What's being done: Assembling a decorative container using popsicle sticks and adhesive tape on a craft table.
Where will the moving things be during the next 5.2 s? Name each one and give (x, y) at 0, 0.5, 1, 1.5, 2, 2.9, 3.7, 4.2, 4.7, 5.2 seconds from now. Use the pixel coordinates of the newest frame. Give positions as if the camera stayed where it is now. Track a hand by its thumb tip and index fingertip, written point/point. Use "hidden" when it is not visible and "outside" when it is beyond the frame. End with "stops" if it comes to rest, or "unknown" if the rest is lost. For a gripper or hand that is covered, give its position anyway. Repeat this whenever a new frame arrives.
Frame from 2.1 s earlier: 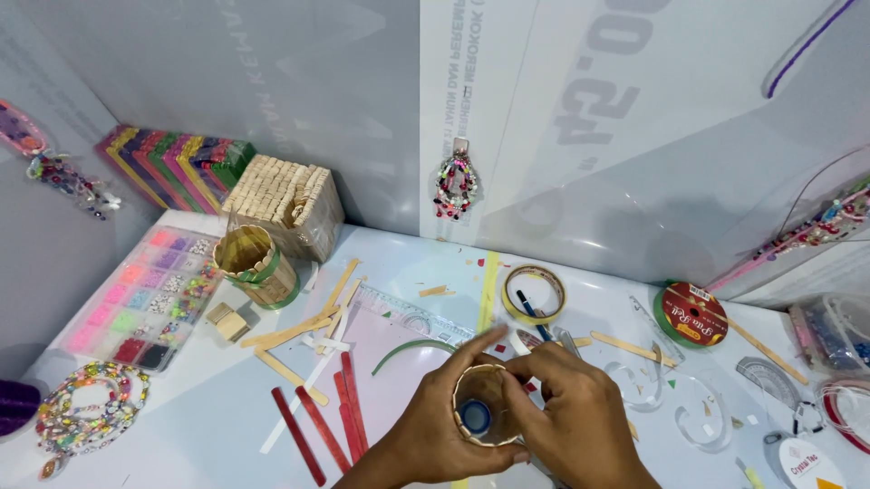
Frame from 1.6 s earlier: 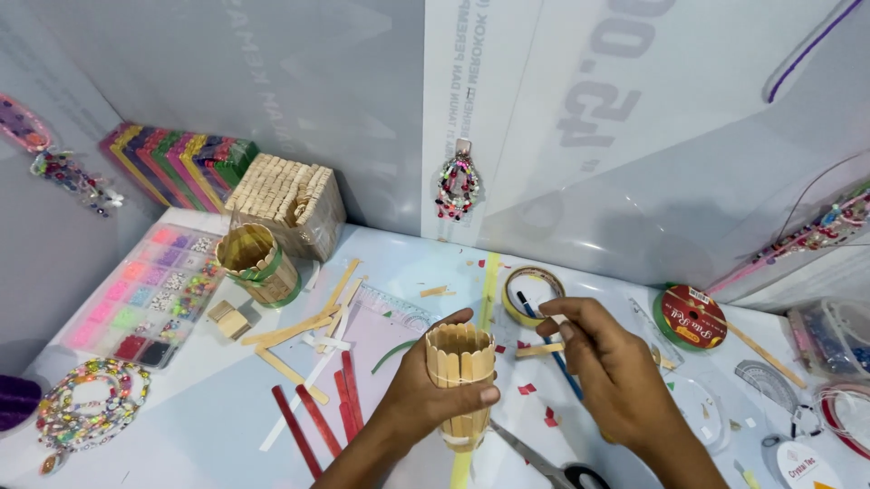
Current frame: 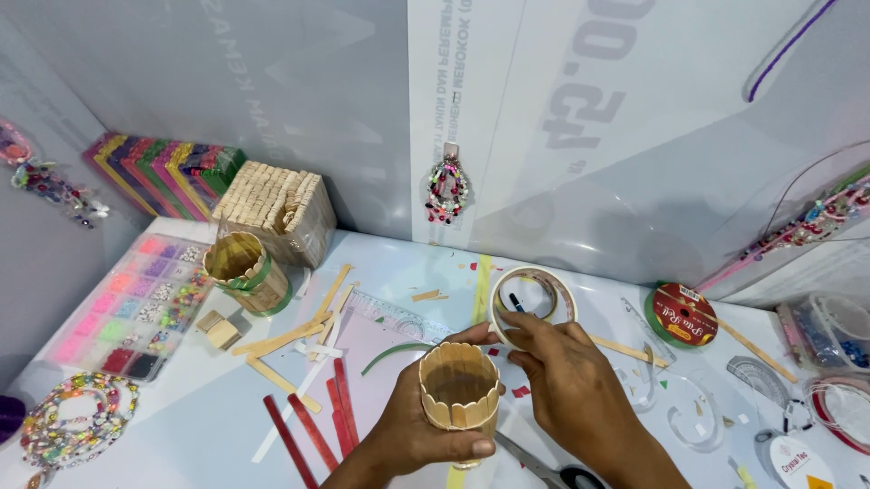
plain popsicle stick cup: (459, 399) (466, 406) (462, 404) (454, 384) (465, 386) (470, 379) (474, 388) stops
white tape roll: (533, 308) (531, 312) (530, 327) (554, 356) hidden hidden hidden hidden hidden hidden
left hand: (490, 446)/(486, 331) (496, 459)/(497, 358) (489, 459)/(496, 351) (483, 398)/(455, 309) (467, 373)/(458, 311) (470, 367)/(463, 311) (470, 365)/(481, 379) (468, 364)/(472, 381) (472, 367)/(475, 385) (475, 370)/(476, 384)
right hand: (517, 354)/(507, 312) (519, 357)/(498, 332) (517, 350)/(511, 343) (532, 361)/(528, 358) (503, 380)/(504, 375) stops

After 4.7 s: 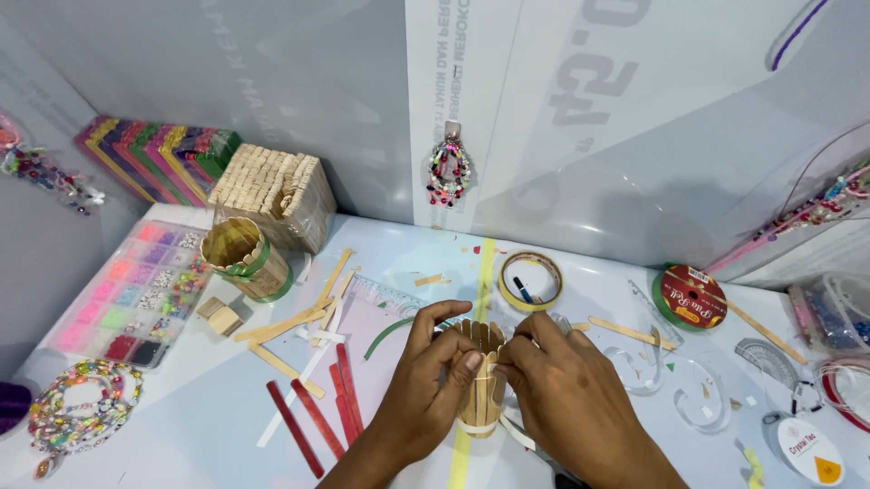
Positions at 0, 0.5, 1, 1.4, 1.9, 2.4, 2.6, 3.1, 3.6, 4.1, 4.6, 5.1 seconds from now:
left hand: (474, 353)/(477, 371) (477, 356)/(478, 370) (486, 372)/(482, 364) (479, 370)/(478, 363) (478, 367)/(474, 359) (479, 372)/(476, 364) (481, 373)/(478, 365) (480, 378)/(474, 367) (490, 374)/(480, 370) (487, 379)/(478, 378) (485, 382)/(475, 382) (487, 389)/(475, 389)
right hand: (502, 363)/(511, 365) (502, 365)/(510, 365) (509, 363)/(511, 365) (522, 368)/(499, 355) (520, 357)/(514, 350) (511, 353)/(512, 353) (510, 356)/(511, 357) (506, 363)/(509, 363) (504, 364)/(506, 366) (505, 369)/(504, 370) stops

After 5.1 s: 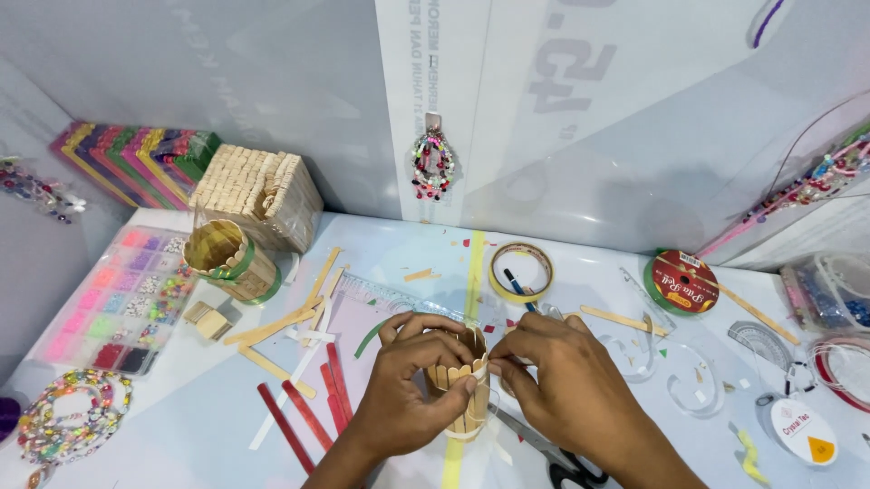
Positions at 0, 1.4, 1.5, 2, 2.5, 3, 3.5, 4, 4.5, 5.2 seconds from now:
plain popsicle stick cup: (462, 380) (452, 372) (452, 372) (453, 374) (453, 374) (454, 376) (449, 378) (443, 371) (446, 358) (441, 383)
left hand: (474, 382)/(462, 382) (461, 371)/(448, 348) (461, 372)/(449, 348) (457, 372)/(449, 346) (469, 372)/(463, 331) (462, 369)/(458, 330) (474, 376)/(462, 362) (465, 365)/(449, 373) (463, 364)/(453, 363) (463, 353)/(460, 367)
right hand: (493, 364)/(492, 367) (491, 365)/(483, 348) (491, 369)/(477, 325) (488, 369)/(467, 345) (482, 366)/(469, 345) (488, 366)/(466, 328) (485, 366)/(487, 367) (492, 359)/(488, 354) (491, 352)/(484, 351) (485, 355)/(476, 353)

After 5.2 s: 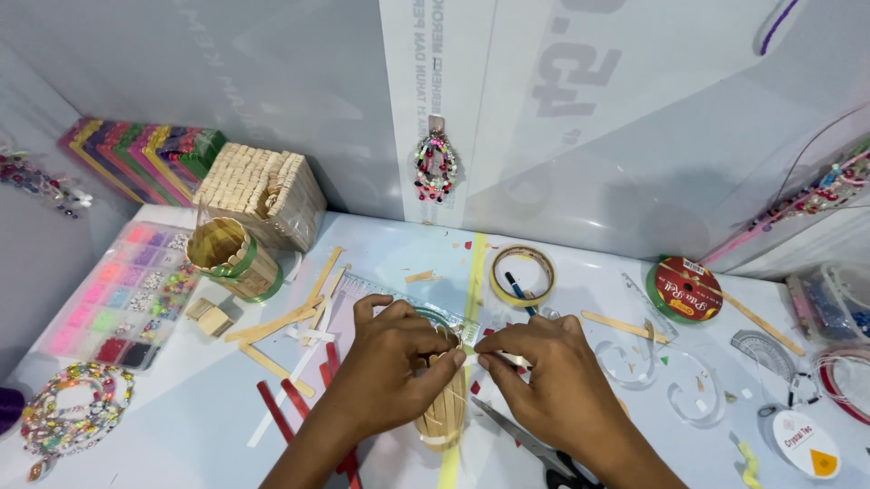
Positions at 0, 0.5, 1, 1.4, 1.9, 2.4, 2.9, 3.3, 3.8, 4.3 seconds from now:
plain popsicle stick cup: (439, 387) (465, 353) (465, 348) (463, 348) (463, 349) (463, 345) (457, 360) (460, 346) (460, 346) (462, 359)
white tape roll: (519, 361) (529, 346) hidden hidden hidden hidden hidden (530, 336) (530, 334) hidden
left hand: (462, 357)/(458, 371) (466, 335)/(463, 348) (460, 339)/(460, 349) (460, 339)/(458, 349) (459, 339)/(456, 347) (453, 334)/(458, 339) (475, 339)/(467, 345) (464, 339)/(457, 347) (464, 345)/(450, 355) (465, 342)/(464, 350)
right hand: (483, 359)/(474, 358) (497, 342)/(485, 338) (491, 342)/(485, 343) (494, 332)/(485, 336) (488, 327)/(480, 327) (484, 323)/(478, 326) (489, 332)/(478, 334) stops

